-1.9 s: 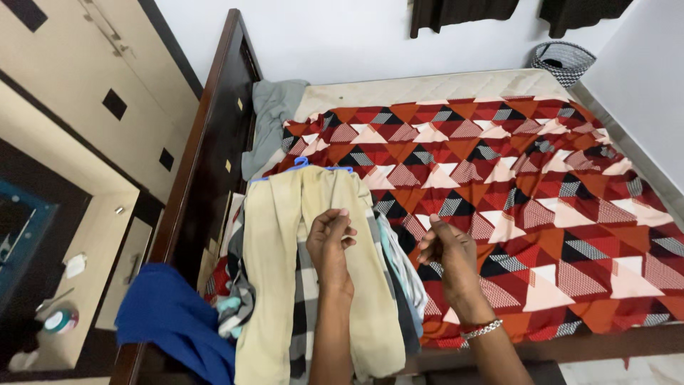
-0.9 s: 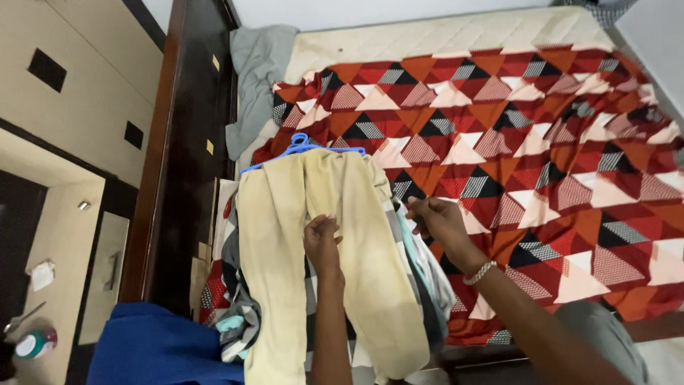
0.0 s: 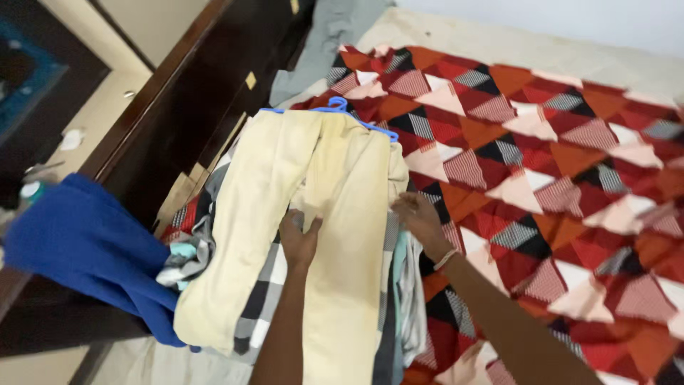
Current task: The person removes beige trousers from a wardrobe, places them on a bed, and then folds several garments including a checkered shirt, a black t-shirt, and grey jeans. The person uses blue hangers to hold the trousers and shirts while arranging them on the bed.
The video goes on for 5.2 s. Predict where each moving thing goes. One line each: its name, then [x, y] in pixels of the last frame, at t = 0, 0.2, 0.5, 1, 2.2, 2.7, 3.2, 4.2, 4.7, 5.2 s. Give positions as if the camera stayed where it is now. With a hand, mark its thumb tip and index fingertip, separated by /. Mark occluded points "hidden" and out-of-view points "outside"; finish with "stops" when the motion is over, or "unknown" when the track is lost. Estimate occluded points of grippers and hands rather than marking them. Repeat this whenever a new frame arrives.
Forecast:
beige trousers: [315, 176] [315, 176] [315, 176] [315, 185] [310, 202] [357, 272] [501, 370] outside [528, 376] outside
blue plastic hanger: [336, 109] [336, 109] [336, 109] [333, 113] [323, 88] [387, 134] [555, 218] outside [538, 258] [510, 315]
left hand: [322, 218]/[295, 211] [325, 240]/[296, 228] [345, 272]/[304, 243] [357, 291]/[313, 257] [354, 286]/[320, 260] [322, 332]/[286, 334] [427, 347]/[405, 308] outside [436, 306]/[431, 300] [430, 354]/[422, 334]
right hand: [394, 207]/[401, 200] [382, 221]/[394, 206] [377, 219]/[392, 205] [363, 177]/[371, 174] [378, 173]/[381, 173] [514, 245]/[518, 244] outside unknown

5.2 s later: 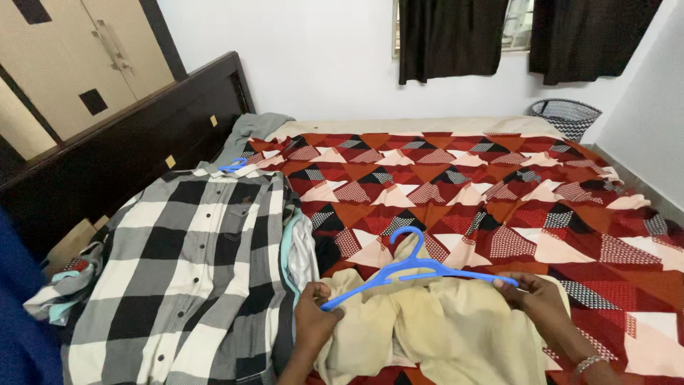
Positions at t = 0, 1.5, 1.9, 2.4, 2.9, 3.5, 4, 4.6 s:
beige trousers: [433, 326] [436, 322] [435, 329] [433, 332] [443, 329] [452, 337] [466, 323] outside
blue plastic hanger: [413, 264] [416, 239] [420, 235] [430, 250] [425, 234] [420, 246] [446, 222] [675, 78]
left hand: [341, 310]/[328, 292] [331, 301]/[315, 287] [332, 296]/[325, 288] [326, 298]/[316, 290] [315, 282]/[313, 279] [347, 345]/[340, 309] [329, 323]/[333, 285] [484, 210]/[484, 190]
right hand: [497, 285]/[497, 282] [532, 267]/[531, 272] [525, 265]/[521, 275] [504, 309]/[526, 297] [536, 297]/[550, 280] [549, 279]/[549, 288] [597, 306]/[592, 275] outside

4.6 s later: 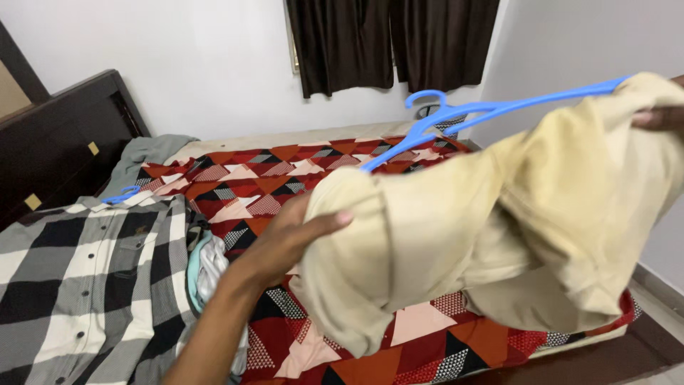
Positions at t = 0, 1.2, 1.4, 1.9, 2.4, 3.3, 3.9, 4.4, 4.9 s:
beige trousers: [502, 219] [535, 221] [498, 244] [481, 252] [467, 251] [467, 251] [476, 275] [469, 259] [472, 263]
blue plastic hanger: [449, 112] [501, 170] [467, 192] [447, 197] [434, 198] stops
left hand: [345, 220]/[355, 204] [445, 206]/[444, 210] [420, 235]/[417, 233] [397, 240]/[390, 241] [411, 290]/[392, 295] [414, 306]/[408, 315] [413, 311]/[405, 315] [414, 313]/[406, 318] [411, 308]/[406, 316]
right hand: [601, 133]/[602, 116] [604, 185]/[618, 188] [556, 221]/[575, 217] [536, 221]/[541, 222] [519, 296]/[532, 275] [450, 308]/[466, 307] [514, 297]/[514, 301] [432, 304]/[443, 292] [430, 313]/[436, 284]

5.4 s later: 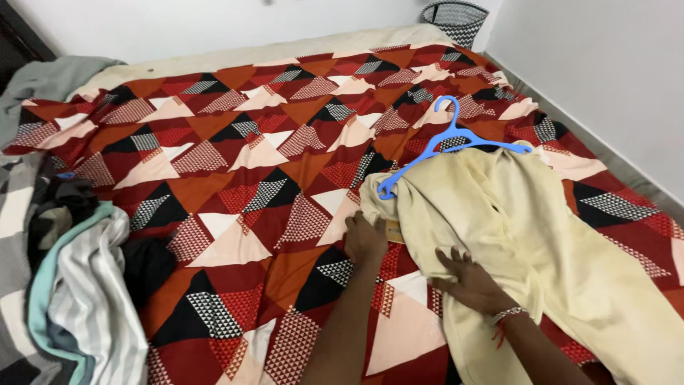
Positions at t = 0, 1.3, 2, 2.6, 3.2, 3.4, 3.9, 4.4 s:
beige trousers: [502, 235] [483, 248] [502, 270] [508, 301] [508, 313] [507, 317] [519, 322] [528, 308]
blue plastic hanger: [453, 133] [453, 133] [520, 192] [519, 241] [499, 262] [465, 230] [495, 228] [502, 203]
left hand: [382, 217]/[357, 213] [387, 225]/[371, 227] [448, 241]/[441, 226] [435, 304]/[409, 263] [471, 335]/[437, 317] [437, 309]/[427, 314] [437, 322]/[428, 311] [422, 293]/[417, 287]
right hand: [432, 280]/[441, 249] [541, 240]/[543, 231] [551, 229]/[564, 235] [547, 227]/[537, 208] [517, 248]/[496, 217] [529, 267]/[503, 228] [534, 239]/[549, 226] [605, 240]/[582, 200]

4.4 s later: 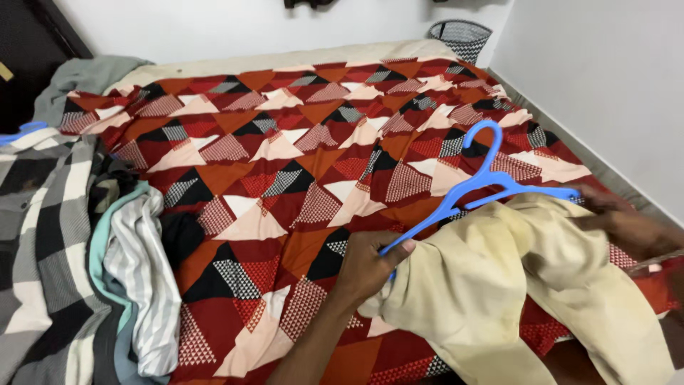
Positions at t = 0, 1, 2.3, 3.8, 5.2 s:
beige trousers: [502, 267] [603, 263] [497, 201] [474, 225] [474, 225]
blue plastic hanger: [483, 179] [559, 150] [464, 128] [449, 149] [449, 149]
left hand: [417, 245]/[413, 246] [461, 265]/[453, 266] [405, 172]/[377, 168] [392, 257]/[393, 260] [329, 309]/[325, 308]
right hand: [574, 225]/[557, 192] [632, 203]/[629, 177] [597, 141]/[606, 135] [541, 247]/[538, 244] [501, 364]/[507, 294]

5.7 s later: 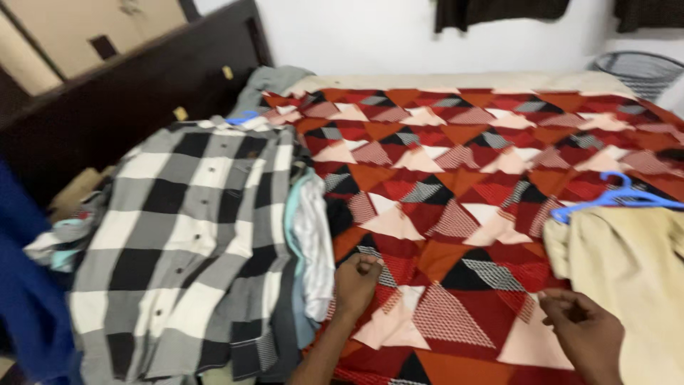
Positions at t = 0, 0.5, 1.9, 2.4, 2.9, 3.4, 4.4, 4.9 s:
black and white checkered shirt: [192, 241] [192, 241] [184, 237] [197, 262] [190, 263] [180, 268] [189, 264] [264, 288]
blue plastic hanger: [243, 118] [243, 118] [239, 139] [244, 159] [237, 175] [243, 183] [251, 147] [349, 175]
left hand: [379, 260]/[374, 262] [274, 247]/[267, 244] [151, 377]/[146, 381] outside [155, 325]/[159, 323] [208, 326]/[210, 327] [149, 269]/[139, 267] [216, 269]/[187, 248]
right hand: [544, 297]/[548, 296] [421, 238]/[420, 235] [273, 192]/[300, 181] [277, 201]/[286, 197] [250, 209]/[256, 212] [229, 224]/[250, 218] [282, 189]/[276, 172] [406, 223]/[398, 198]

